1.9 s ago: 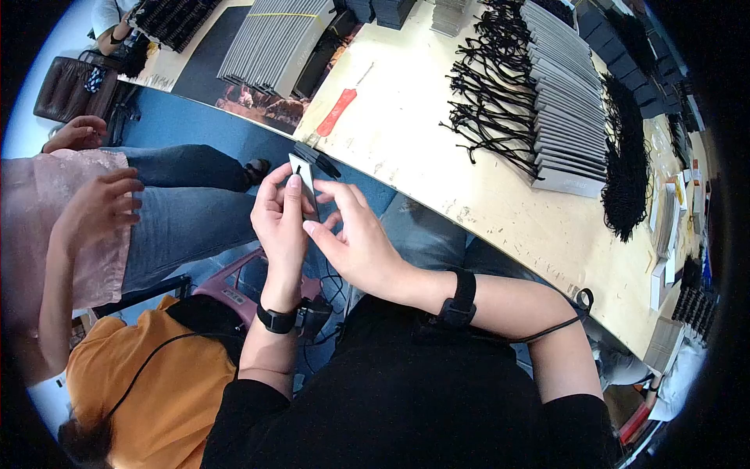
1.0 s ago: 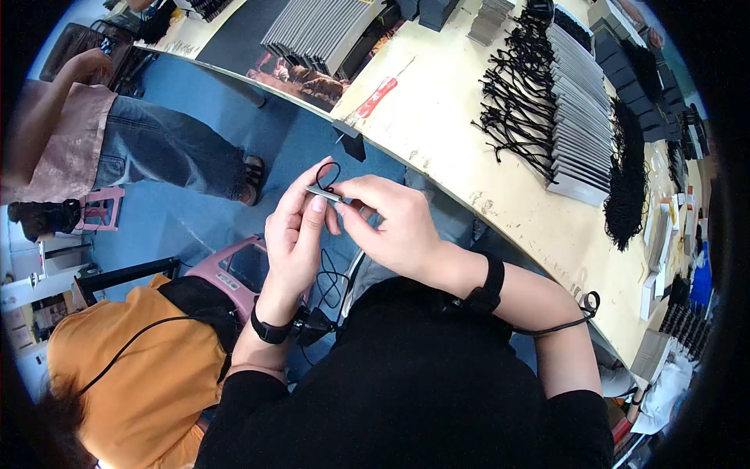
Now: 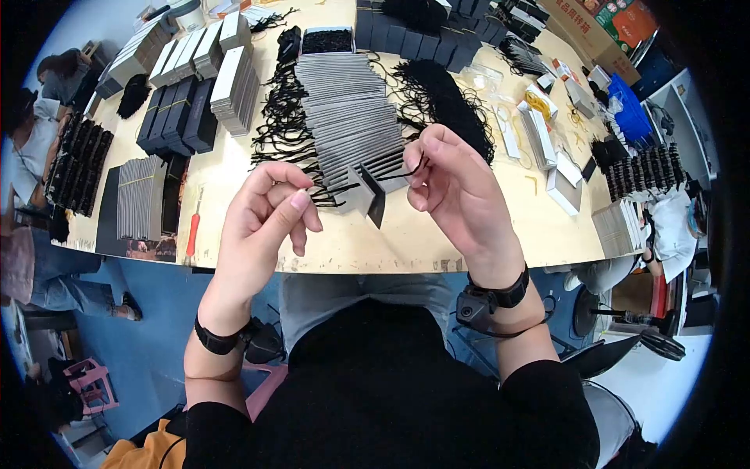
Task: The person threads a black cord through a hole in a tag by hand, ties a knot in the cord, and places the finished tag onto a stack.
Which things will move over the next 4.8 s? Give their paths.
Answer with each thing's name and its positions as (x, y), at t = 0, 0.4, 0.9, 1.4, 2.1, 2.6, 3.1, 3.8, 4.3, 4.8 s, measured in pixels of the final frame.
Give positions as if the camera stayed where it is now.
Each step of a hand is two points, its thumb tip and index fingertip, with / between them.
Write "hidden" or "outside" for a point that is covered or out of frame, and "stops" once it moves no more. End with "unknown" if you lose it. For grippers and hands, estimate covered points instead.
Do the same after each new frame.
black and gray hang tag: (369, 195) (405, 192) (383, 213) (377, 201) (355, 228) (387, 211) (374, 193) stops
black cord: (349, 186) (382, 169) (399, 187) (397, 183) (323, 157) (316, 222) (304, 205) (304, 205) hidden hidden
black cord: hidden hidden hidden hidden hidden hidden hidden (482, 109) (501, 86) (474, 109)
left hand: (306, 197)/(311, 183) (350, 169)/(360, 163) (374, 188)/(386, 170) (405, 211)/(398, 182) (291, 149)/(348, 151) (290, 218)/(311, 225) (255, 183)/(255, 177) (298, 215)/(300, 204) (363, 180)/(371, 175) (463, 102)/(469, 111)
right hand: (436, 142)/(427, 148) (470, 135)/(437, 134) (400, 194)/(389, 167) (444, 155)/(435, 146) (372, 188)/(381, 149) (411, 216)/(411, 201) (399, 169)/(408, 154) (492, 109)/(492, 116) (510, 72)/(503, 84) (483, 98)/(475, 107)

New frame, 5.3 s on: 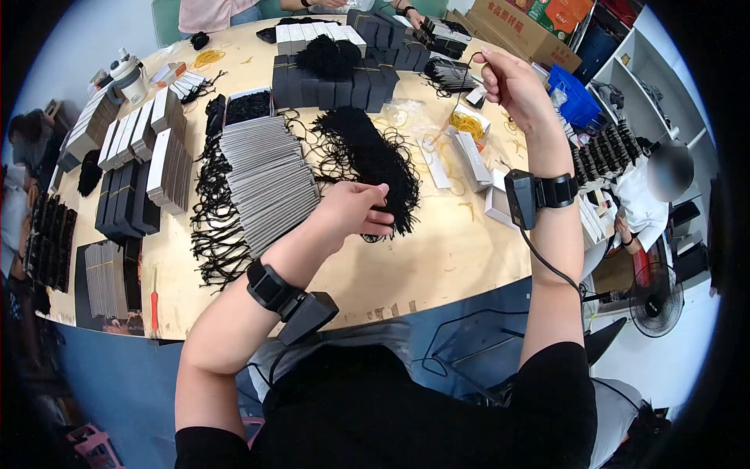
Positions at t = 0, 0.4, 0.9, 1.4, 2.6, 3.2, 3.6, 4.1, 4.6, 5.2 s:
black cord: (462, 91) (269, 261) (158, 270) (162, 268) (224, 284) (229, 292) (240, 288) (230, 288) stops
small black cord fastener: hidden hidden hidden hidden (236, 293) (249, 291) (238, 276) (233, 280) stops
left hand: (380, 180)/(386, 193) (301, 279)/(302, 215) (150, 277)/(158, 280) (157, 269)/(166, 271) (227, 294)/(237, 291) (222, 298)/(238, 315) (240, 306)/(259, 314) (227, 299)/(248, 310) (233, 301)/(245, 298) (239, 303)/(239, 296)
right hand: (490, 48)/(478, 58) (293, 257)/(313, 249) (241, 107)/(246, 106) (241, 104)/(243, 101) (242, 290)/(233, 283) (259, 273)/(255, 273) (247, 267)/(247, 259) (240, 278)/(240, 269) (243, 282)/(243, 271) (239, 286)/(240, 275)

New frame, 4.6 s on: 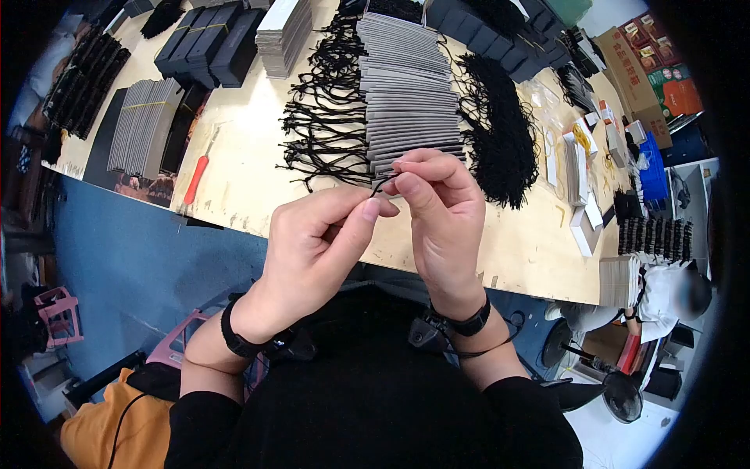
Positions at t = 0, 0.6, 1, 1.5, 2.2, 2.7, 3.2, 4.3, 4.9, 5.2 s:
black cord: (380, 184) (376, 185) (377, 185) (393, 174) (389, 176) (384, 170) (384, 206) (350, 209) (362, 172) (377, 201)
left hand: (373, 205)/(383, 206) (372, 210)/(375, 199) (361, 189)/(373, 196) (378, 181)/(376, 178) (374, 182)/(371, 186) (371, 171)/(371, 176) (373, 187)/(379, 188) (365, 220)/(369, 214) (381, 204)/(396, 185) (359, 216)/(353, 209)
right hand: (401, 184)/(407, 171) (396, 188)/(401, 174) (396, 187)/(405, 174) (408, 179)/(421, 166) (397, 189)/(418, 175) (383, 202)/(399, 188) (394, 198)/(393, 180) (396, 227)/(395, 200) (379, 227)/(370, 214) (389, 210)/(381, 202)

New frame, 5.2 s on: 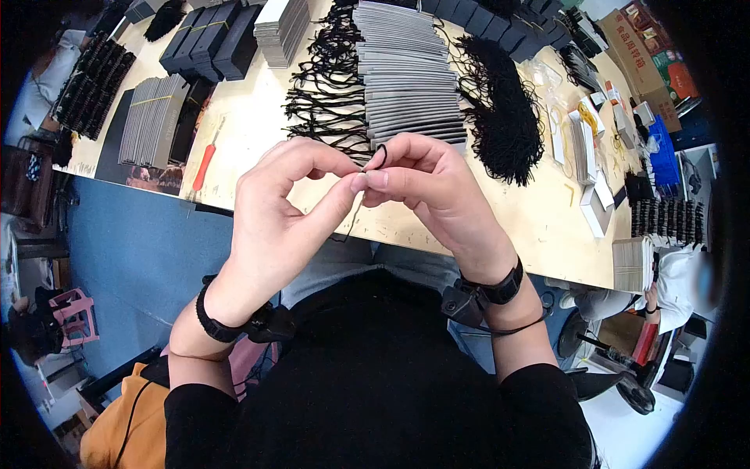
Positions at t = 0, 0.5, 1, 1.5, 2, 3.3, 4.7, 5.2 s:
black cord: (369, 166) (377, 149) (378, 155) (387, 145) (384, 154) (369, 164) (402, 160) (394, 178)
left hand: (352, 183)/(346, 177) (348, 178)/(350, 170) (363, 187)/(360, 168) (356, 147)/(369, 142) (372, 157)/(375, 153) (357, 161)/(362, 149) (258, 185)/(263, 180) (312, 171)/(314, 161)
right hand: (379, 174)/(373, 167) (375, 164)/(381, 160) (390, 163)/(400, 152) (394, 163)/(412, 150) (397, 167)/(404, 160) (387, 167)/(400, 146) (547, 139)/(540, 130) (497, 162)/(493, 140)

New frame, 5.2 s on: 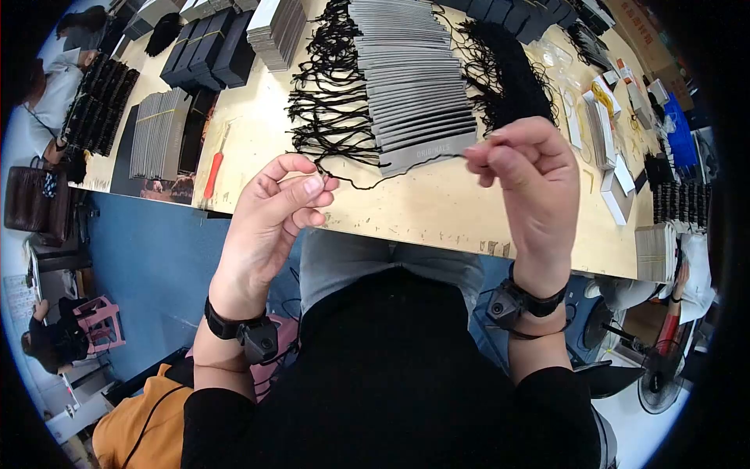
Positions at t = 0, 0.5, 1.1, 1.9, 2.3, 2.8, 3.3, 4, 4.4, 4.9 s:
black cord: (393, 177) (382, 173) (383, 170) (387, 186) (380, 176) (371, 193) (378, 218) (380, 145) (401, 168) (361, 199)
left hand: (312, 175)/(314, 164) (352, 168)/(351, 159) (357, 171)/(364, 162) (364, 184)/(379, 178) (354, 175)/(369, 166) (351, 191)/(364, 176) (363, 199)/(382, 173) (393, 161)/(389, 122) (383, 173)/(393, 182) (363, 182)/(364, 170)
right hand: (501, 153)/(495, 129) (398, 188)/(404, 183) (398, 183)/(397, 171) (397, 188)/(390, 168) (392, 190)/(393, 176) (388, 189)/(386, 173) (385, 198)/(381, 192) (391, 151)/(392, 143) (450, 131)/(434, 126) (369, 205)/(368, 203)

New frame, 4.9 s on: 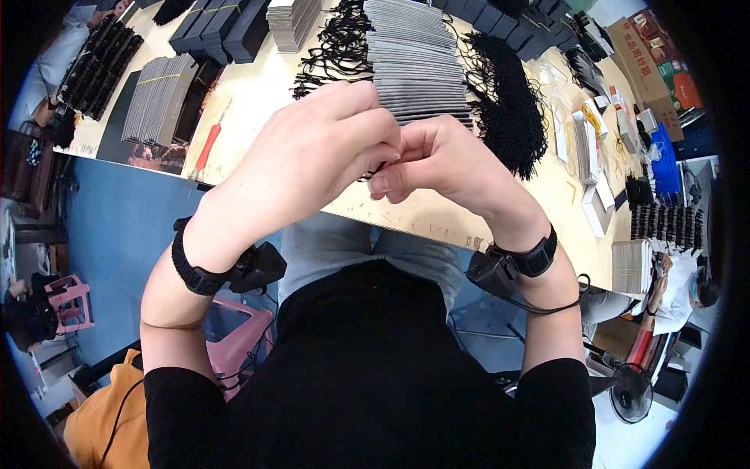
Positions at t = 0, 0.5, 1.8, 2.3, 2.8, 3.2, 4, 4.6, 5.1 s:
black cord: (371, 174) (385, 148) (438, 164) (440, 165) (414, 157) (397, 185) (409, 193) (407, 191) (418, 198)
left hand: (375, 157)/(379, 145) (359, 173)/(365, 153) (377, 173)/(380, 161) (387, 160)/(387, 154) (366, 156)/(367, 157) (383, 183)/(375, 183) (373, 189)/(364, 191) (364, 186)/(355, 188) (365, 195)/(367, 181)
right hand: (378, 180)/(375, 180) (387, 157)/(380, 168) (403, 166)/(431, 164) (410, 165)/(429, 159) (430, 166)/(442, 165) (396, 197)/(395, 174) (394, 204)/(394, 182) (394, 205)/(399, 187) (398, 198)/(393, 194)

